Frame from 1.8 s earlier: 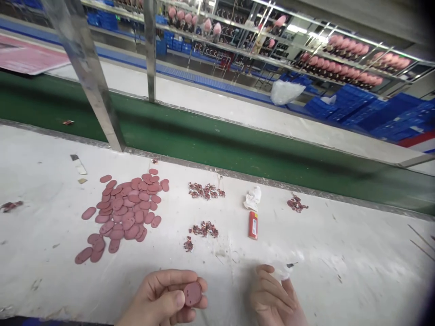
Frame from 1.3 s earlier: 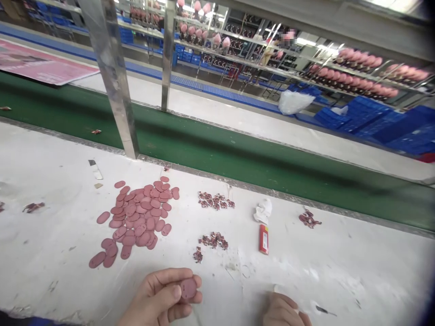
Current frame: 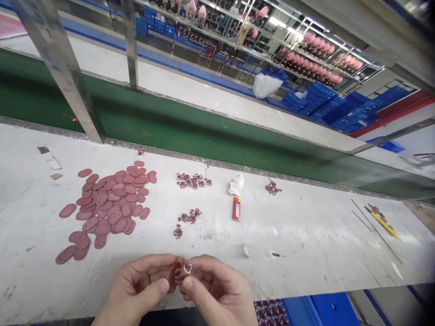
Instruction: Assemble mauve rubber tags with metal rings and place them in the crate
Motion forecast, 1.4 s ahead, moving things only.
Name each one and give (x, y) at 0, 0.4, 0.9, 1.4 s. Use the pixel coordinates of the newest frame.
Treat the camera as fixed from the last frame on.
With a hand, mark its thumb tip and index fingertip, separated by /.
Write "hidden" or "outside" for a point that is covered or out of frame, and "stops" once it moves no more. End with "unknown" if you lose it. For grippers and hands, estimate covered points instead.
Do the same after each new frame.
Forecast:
mauve oval rubber tag: (174, 276) (176, 277) (180, 281) (186, 281)
metal ring with mauve strap: (186, 270) (186, 272) (190, 272) (195, 272)
left hand: (174, 273)/(174, 259) (175, 281)/(174, 275) (181, 279)/(180, 288) (184, 280)/(185, 285)

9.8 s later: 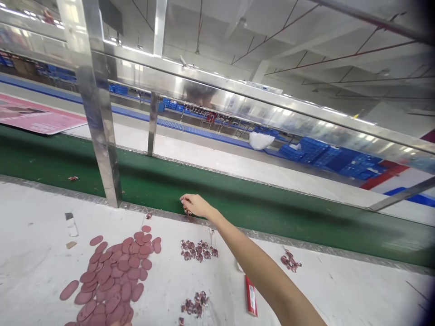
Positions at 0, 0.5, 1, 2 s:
metal ring with mauve strap: (188, 211) (191, 228) stops
right hand: (180, 203)/(180, 201) (246, 261)/(229, 263) outside outside

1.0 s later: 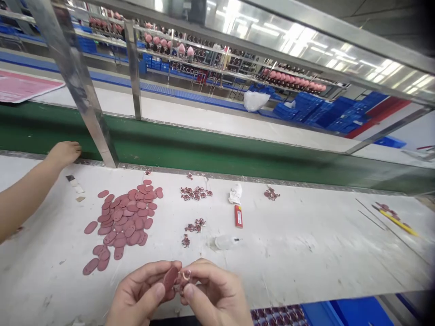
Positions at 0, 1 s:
mauve oval rubber tag: (170, 279) (194, 278)
metal ring with mauve strap: (185, 276) (201, 271)
left hand: (167, 280)/(168, 266) (192, 277)/(189, 286)
right hand: (183, 286)/(180, 274) (198, 282)/(194, 275)

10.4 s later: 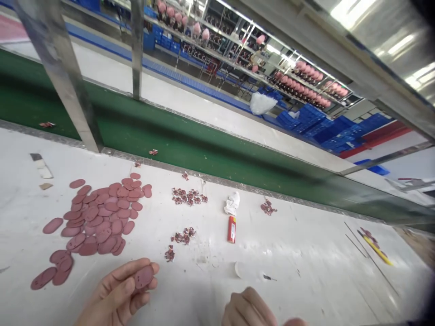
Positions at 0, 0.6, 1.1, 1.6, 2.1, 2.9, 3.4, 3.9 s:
mauve oval rubber tag: (142, 277) (130, 274) (119, 271) (139, 283) (150, 292) (170, 321) (175, 323) (174, 325)
metal ring with mauve strap: (154, 152) (161, 200) (169, 259) (210, 286) (212, 277) (184, 319) (190, 321) outside
right hand: (302, 316)/(277, 313) (150, 144)/(151, 141) (169, 251)/(162, 243) (205, 284)/(199, 273) (207, 275)/(200, 272) (176, 325)/(169, 317) outside/(174, 321) outside

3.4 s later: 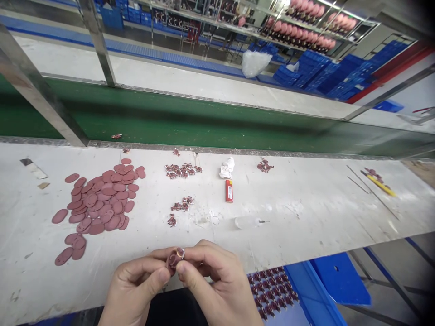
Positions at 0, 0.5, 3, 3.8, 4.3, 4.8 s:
clear plastic glue bottle: (246, 222) (246, 222) (246, 222) (246, 222) (246, 222) (219, 255)
mauve oval rubber tag: (172, 262) (171, 263) outside hidden hidden hidden
metal ring with mauve strap: (179, 254) (178, 258) outside hidden hidden hidden
mauve oval rubber tag: hidden hidden hidden hidden (177, 269) (190, 268)
right hand: (179, 263)/(170, 259) (176, 266)/(171, 266) outside (300, 305)/(288, 305) (260, 213)/(247, 214) (237, 243)/(209, 245)

